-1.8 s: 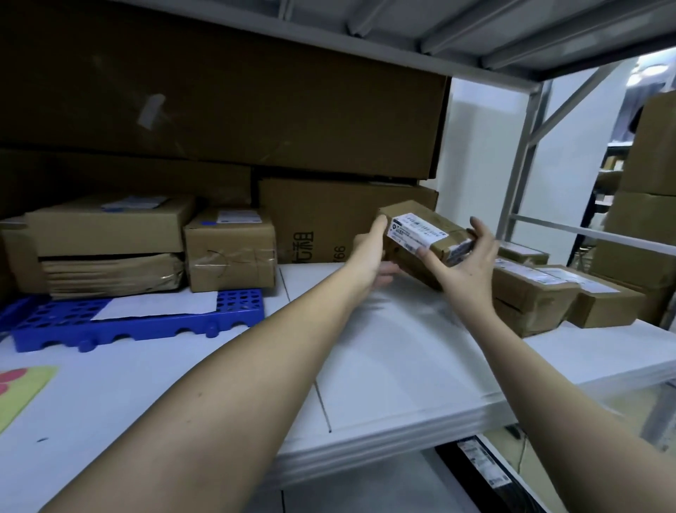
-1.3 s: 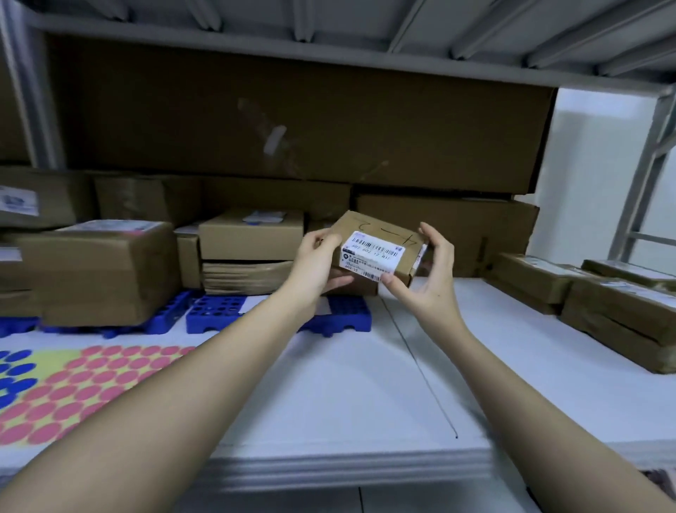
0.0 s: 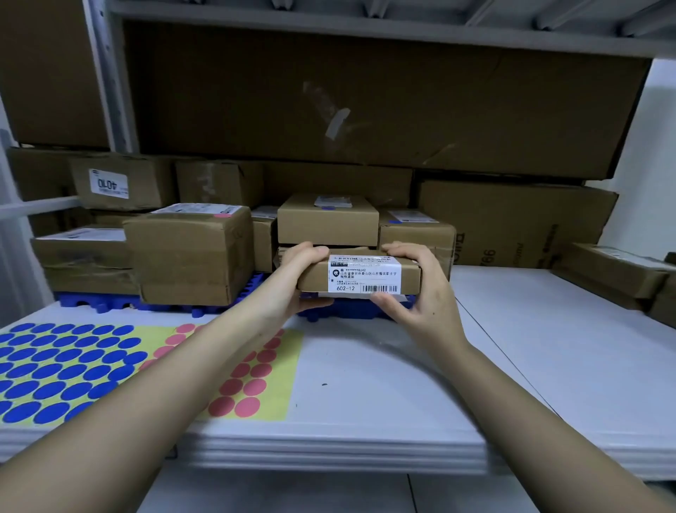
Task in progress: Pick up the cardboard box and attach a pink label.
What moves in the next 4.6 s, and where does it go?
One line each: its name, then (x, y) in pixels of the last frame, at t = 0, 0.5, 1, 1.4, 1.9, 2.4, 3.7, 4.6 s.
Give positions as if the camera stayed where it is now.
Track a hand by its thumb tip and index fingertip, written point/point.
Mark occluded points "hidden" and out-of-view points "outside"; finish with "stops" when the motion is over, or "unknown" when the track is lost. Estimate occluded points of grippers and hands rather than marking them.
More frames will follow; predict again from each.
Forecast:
flat cardboard box with white label: (359, 275) (363, 290) (362, 296) (361, 299) (381, 339) (385, 361) (397, 360) (397, 360)
sheet of pink dot stickers: (238, 376) (238, 376) (238, 376) (238, 376) (238, 376) (238, 376) (238, 376) (218, 368)
left hand: (330, 246)/(330, 247) (337, 244)/(347, 256) (330, 259)/(338, 274) (325, 265)/(333, 275) (349, 303)/(333, 309) (353, 325)/(342, 343) (248, 341)/(256, 320) (268, 319)/(280, 286)
right hand: (373, 286)/(387, 253) (391, 269)/(399, 241) (402, 278)/(391, 253) (403, 268)/(389, 266) (402, 296)/(403, 315) (400, 316)/(416, 340) (268, 338)/(276, 323) (275, 314)/(279, 307)

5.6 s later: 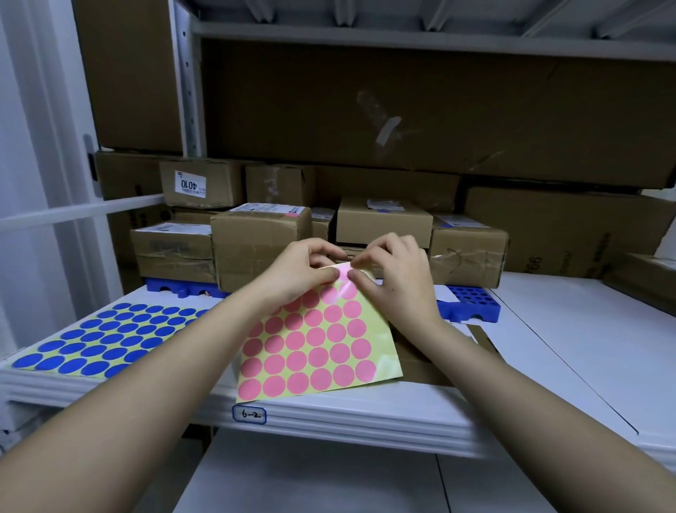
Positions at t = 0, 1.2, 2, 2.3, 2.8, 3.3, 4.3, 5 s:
sheet of pink dot stickers: (315, 338) (320, 337) (320, 339) (319, 340) (318, 340) (318, 345) (321, 362) (297, 361)
round pink sticker: (344, 272) (341, 262) (341, 264) (339, 265) (338, 261) (338, 264) (331, 281) (359, 278)
left hand: (336, 270)/(343, 257) (336, 262)/(343, 248) (333, 267)/(344, 253) (331, 268)/(346, 255) (337, 260)/(340, 245) (331, 263)/(341, 254) (319, 286)/(340, 270) (314, 309)/(346, 307)
right hand: (350, 268)/(356, 262) (343, 257)/(345, 254) (344, 257)/(347, 257) (346, 260)/(347, 262) (340, 256)/(344, 255) (345, 259)/(353, 265) (338, 271)/(339, 275) (363, 275)/(364, 276)

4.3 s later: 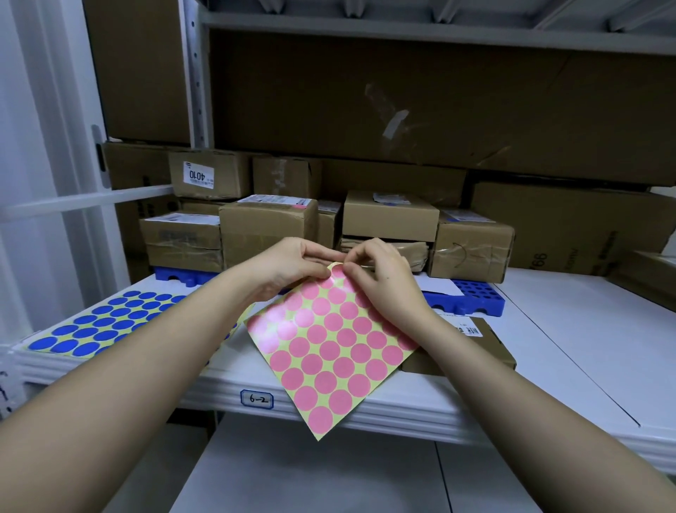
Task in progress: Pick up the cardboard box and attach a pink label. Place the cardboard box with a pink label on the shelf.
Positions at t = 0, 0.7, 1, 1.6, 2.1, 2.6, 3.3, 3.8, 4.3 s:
flat cardboard box with white label: (467, 344) (467, 344) (467, 344) (467, 344) (467, 344) (467, 344) (467, 344) (456, 321) (403, 248)
sheet of pink dot stickers: (330, 347) (304, 347) (295, 343) stops
round pink sticker: (338, 272) (365, 270) (405, 273) (432, 323) (425, 329) (423, 334) (421, 332) (421, 314) (374, 240)
left hand: (325, 277)/(347, 261) (320, 300)/(351, 299) (337, 311)/(350, 303) (429, 316)/(420, 322) (423, 321)/(411, 327) (423, 326)/(403, 323) (437, 342)/(417, 324) (425, 350)/(416, 298) (368, 233)/(347, 213)
right hand: (344, 262)/(345, 266) (370, 266)/(370, 267) (406, 269)/(410, 271) (432, 316)/(437, 318) (420, 322)/(431, 327) (419, 325)/(431, 321) (458, 308)/(458, 310) (473, 295)/(465, 299) (438, 233)/(440, 223)

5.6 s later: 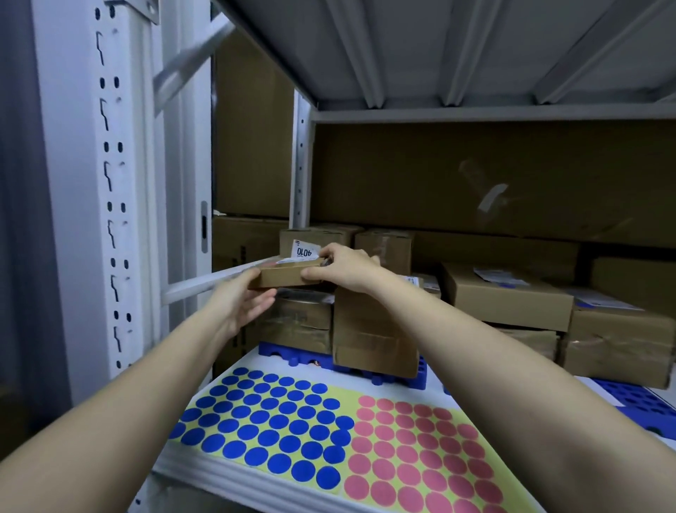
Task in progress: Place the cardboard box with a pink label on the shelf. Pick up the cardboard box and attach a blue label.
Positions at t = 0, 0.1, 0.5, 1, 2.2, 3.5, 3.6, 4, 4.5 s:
left hand: (262, 268)/(258, 273) (261, 272)/(258, 274) (258, 287)/(261, 288) (271, 287)/(258, 285) (425, 270)/(437, 266) outside outside outside outside
right hand: (299, 267)/(318, 252) (299, 267)/(319, 254) (309, 281)/(331, 285) (307, 289)/(325, 271) (474, 275)/(476, 262) outside outside outside outside

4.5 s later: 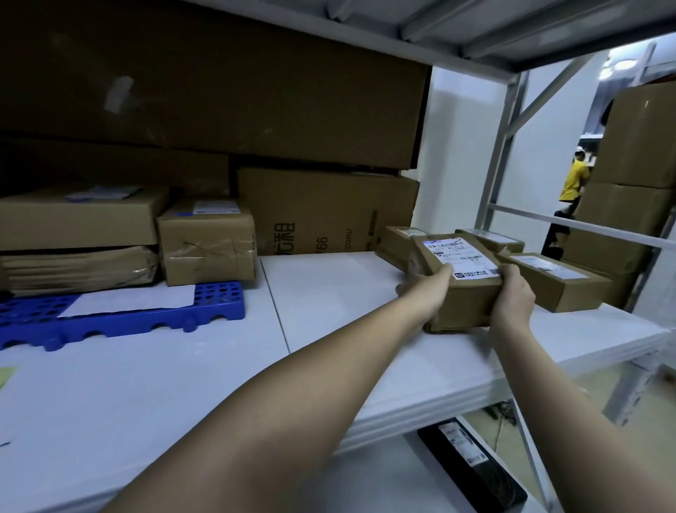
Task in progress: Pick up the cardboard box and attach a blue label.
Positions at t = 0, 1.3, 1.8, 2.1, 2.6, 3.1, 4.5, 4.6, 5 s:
cardboard box marked 5-3: (458, 280) (112, 207) (117, 247) (111, 262) (93, 278) (92, 280) (115, 348) (117, 356) (106, 361)
left hand: (447, 263)/(419, 270) (51, 236)/(41, 215) (60, 273)/(41, 255) (40, 263)/(31, 261) (9, 257)/(8, 264) (6, 257)/(11, 268) (43, 279)/(93, 301) (46, 281)/(97, 301) (34, 288)/(72, 315)
right hand: (503, 266)/(488, 268) (136, 217)/(163, 191) (128, 261)/(163, 210) (121, 255)/(158, 219) (105, 260)/(150, 219) (114, 252)/(153, 224) (162, 283)/(127, 293) (165, 289)/(127, 304) (152, 292)/(116, 310)

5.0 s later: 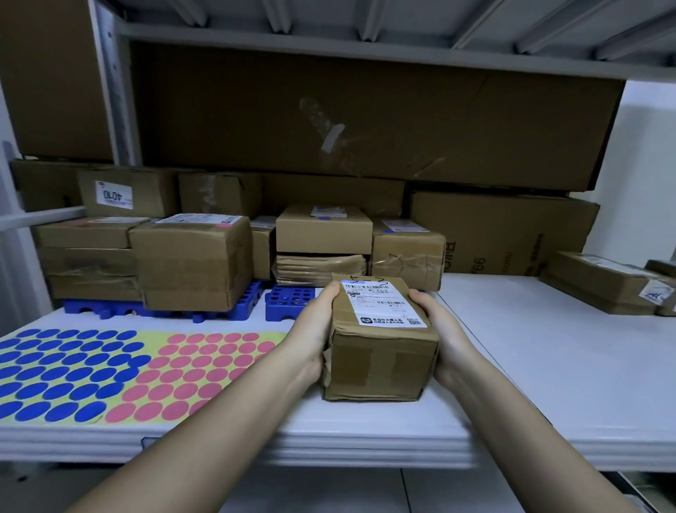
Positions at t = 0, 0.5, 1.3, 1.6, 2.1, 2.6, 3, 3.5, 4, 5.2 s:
round blue sticker: hidden hidden hidden hidden (136, 361) (136, 361) (136, 361) (136, 361) (140, 360) (149, 291)
left hand: (342, 279)/(364, 301) (280, 260)/(294, 257) (103, 347)/(128, 343) (125, 361)/(131, 355) (142, 361)/(121, 353) (144, 361)/(116, 347) (144, 362)/(123, 350) (144, 362)/(126, 352) (145, 363)/(131, 352) (142, 291)/(141, 294)
right hand: (406, 291)/(390, 301) (390, 239)/(378, 236) (142, 358)/(145, 332) (152, 351)/(145, 349) (137, 358)/(131, 356) (141, 355)/(125, 357) (142, 355)/(120, 360) (142, 354)/(133, 355) (144, 353)/(138, 357) (151, 284)/(146, 284)

